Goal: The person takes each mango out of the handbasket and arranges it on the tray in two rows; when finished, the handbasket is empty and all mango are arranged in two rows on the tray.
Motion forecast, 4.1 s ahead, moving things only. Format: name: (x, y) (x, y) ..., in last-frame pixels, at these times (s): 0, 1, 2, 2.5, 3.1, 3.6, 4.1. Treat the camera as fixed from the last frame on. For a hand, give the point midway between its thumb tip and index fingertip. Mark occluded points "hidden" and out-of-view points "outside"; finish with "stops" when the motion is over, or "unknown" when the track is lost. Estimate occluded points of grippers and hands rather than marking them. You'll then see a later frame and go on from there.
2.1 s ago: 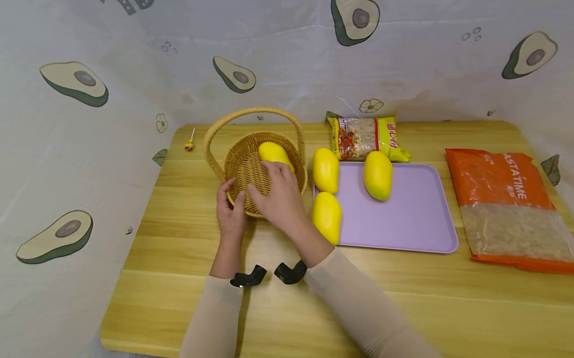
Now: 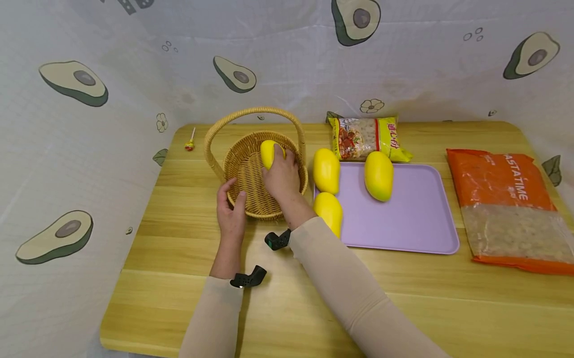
yellow mango: (273, 155) (268, 149) (260, 183) (303, 209) (358, 209) (379, 216) (380, 222)
right hand: (279, 155) (277, 149) (272, 183) (315, 210) (366, 210) (386, 216) (387, 218)

